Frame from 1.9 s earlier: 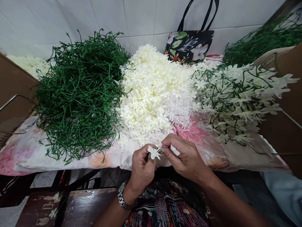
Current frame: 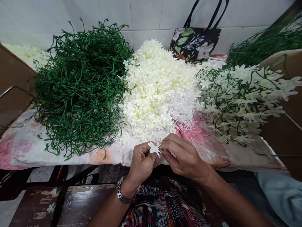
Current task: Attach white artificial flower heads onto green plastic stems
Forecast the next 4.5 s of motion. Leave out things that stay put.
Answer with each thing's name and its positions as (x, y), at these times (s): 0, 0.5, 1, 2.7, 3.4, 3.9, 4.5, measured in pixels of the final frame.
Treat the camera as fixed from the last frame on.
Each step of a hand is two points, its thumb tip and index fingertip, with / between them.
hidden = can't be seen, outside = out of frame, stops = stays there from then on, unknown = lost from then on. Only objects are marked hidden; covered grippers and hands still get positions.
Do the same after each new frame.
green stem with white flowers: (154, 148) (159, 148) (159, 147) (278, 94) hidden hidden hidden
left hand: (157, 152)/(157, 157) (162, 152)/(160, 154) (159, 146)/(156, 154) (146, 145)/(152, 146) (135, 145)/(141, 146) (110, 141)/(114, 145) (129, 141)/(137, 145)
right hand: (164, 149)/(161, 154) (167, 143)/(165, 146) (169, 143)/(166, 148) (287, 104)/(274, 97) (168, 141)/(166, 148) (168, 142)/(166, 144) (171, 143)/(165, 140)

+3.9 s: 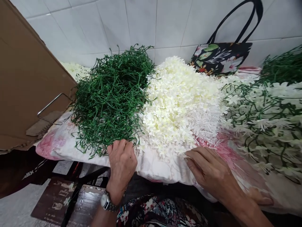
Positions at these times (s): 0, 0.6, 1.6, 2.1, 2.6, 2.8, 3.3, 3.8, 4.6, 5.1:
green plastic stem: hidden (156, 150) (179, 170) (178, 166) (178, 162) (178, 161) (178, 171) (178, 171) (170, 166) (170, 167)
left hand: (129, 147)/(132, 151) (150, 151)/(157, 156) (175, 166)/(185, 167) (173, 163)/(185, 167) (182, 158)/(188, 167) (186, 157)/(191, 162) (192, 156)/(187, 157) (193, 160)/(189, 159) (186, 163)/(188, 162) (188, 159)/(184, 161)
right hand: (189, 158)/(186, 159) (193, 160)/(187, 156) (189, 169)/(182, 165) (208, 166)/(204, 167) (222, 150)/(220, 157) (229, 155)/(225, 156) (199, 157)/(199, 160) (192, 163)/(193, 162) (193, 165)/(189, 164) (191, 168)/(191, 157)

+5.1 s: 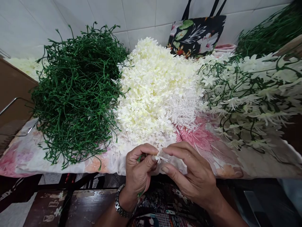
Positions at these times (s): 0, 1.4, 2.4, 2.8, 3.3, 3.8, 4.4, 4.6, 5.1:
green plastic stem: (141, 166) (167, 162) (164, 158) (162, 159) (162, 154) (163, 155) (165, 156) (164, 154) (156, 169)
white flower head: (158, 158) (176, 163) (168, 156) (167, 157) (166, 153) (166, 154) (168, 154) (168, 154) hidden
left hand: (160, 155)/(158, 156) (170, 160)/(173, 166) (163, 155)/(170, 164) (162, 154)/(168, 166) (162, 153)/(168, 164) (163, 153)/(168, 164) (164, 154)/(168, 161) (164, 154)/(169, 161) (155, 146)/(157, 148)
right hand: (164, 162)/(162, 152) (179, 160)/(178, 166) (170, 154)/(170, 160) (170, 154)/(168, 160) (169, 153)/(168, 159) (170, 152)/(167, 160) (169, 152)/(169, 157) (169, 152)/(169, 158) (179, 165)/(176, 153)

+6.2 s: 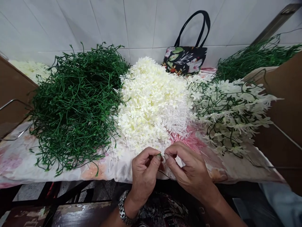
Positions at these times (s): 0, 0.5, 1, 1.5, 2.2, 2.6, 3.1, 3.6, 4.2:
green plastic stem: (159, 166) (157, 162) (155, 162) (147, 161) (153, 162) (154, 161) (151, 163) (150, 162) (141, 165)
white flower head: hidden hidden hidden (141, 158) (151, 159) (151, 160) (148, 161) (146, 160) (140, 161)
left hand: (160, 155)/(163, 160) (158, 150)/(155, 150) (163, 167)/(160, 160) (159, 158)/(158, 160) (160, 159)/(162, 158) (162, 160)/(162, 158) (159, 160)/(160, 161) (158, 161)/(160, 160) (149, 160)/(152, 161)
right hand: (168, 154)/(167, 161) (173, 164)/(172, 157) (173, 169)/(166, 174) (192, 140)/(185, 140) (182, 148)/(183, 154) (235, 148)/(226, 147) (195, 141)/(190, 145) (195, 148)/(192, 153) (165, 147)/(161, 149)

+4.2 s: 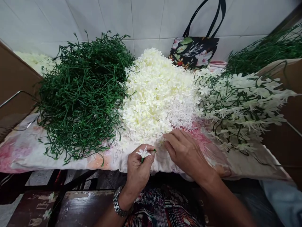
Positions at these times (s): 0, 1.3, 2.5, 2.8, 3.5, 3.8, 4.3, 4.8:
green plastic stem: (145, 157) (147, 156) (158, 170) (155, 166) (158, 166) (157, 168) (159, 170) (160, 172)
white flower head: (144, 153) (147, 151) (155, 179) (150, 165) (154, 165) (151, 164) (158, 169) (161, 171)
white flower head: (163, 137) (168, 145) (169, 163) (168, 164) (174, 168) (178, 172) (175, 171) (173, 172)
left hand: (153, 153)/(156, 154) (157, 150)/(156, 154) (161, 167)/(169, 168) (162, 162)/(164, 161) (164, 161)/(166, 165) (164, 163)/(168, 168) (163, 166)/(170, 171) (159, 169)/(169, 170)
right hand: (169, 141)/(165, 143) (174, 145)/(174, 152) (173, 161)/(172, 169) (174, 162)/(172, 172) (176, 164)/(175, 171) (182, 165)/(183, 174) (177, 165)/(179, 173) (179, 168)/(176, 174)

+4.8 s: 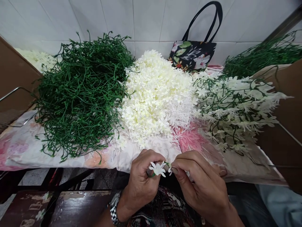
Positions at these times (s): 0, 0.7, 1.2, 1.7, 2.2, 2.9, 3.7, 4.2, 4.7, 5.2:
green plastic stem: (158, 169) (157, 173) (158, 167) (159, 165) (151, 157) (154, 158) (151, 154) (155, 154) (156, 152) (238, 117)
white flower head: (158, 168) (164, 171) (165, 166) (166, 164) (155, 155) (159, 156) (152, 152) (157, 152) (159, 152) hidden
white flower head: (170, 168) (169, 166) (166, 160) (165, 158) (164, 156) (164, 156) (165, 155) (167, 154) (165, 154) hidden
left hand: (156, 166)/(166, 167) (159, 165)/(169, 169) (161, 156)/(167, 165) (160, 158)/(166, 165) (163, 158)/(161, 156) (153, 165)/(159, 161) (162, 155)/(158, 158) (166, 154)/(158, 155) (164, 154)/(159, 151) (167, 155)/(161, 140)
right hand: (176, 165)/(173, 171) (175, 166)/(170, 169) (169, 157)/(169, 163) (167, 155)/(169, 161) (169, 156)/(166, 153) (168, 150)/(162, 155) (172, 154)/(167, 153) (170, 151)/(169, 155) (169, 151)/(167, 156) (245, 116)/(240, 120)

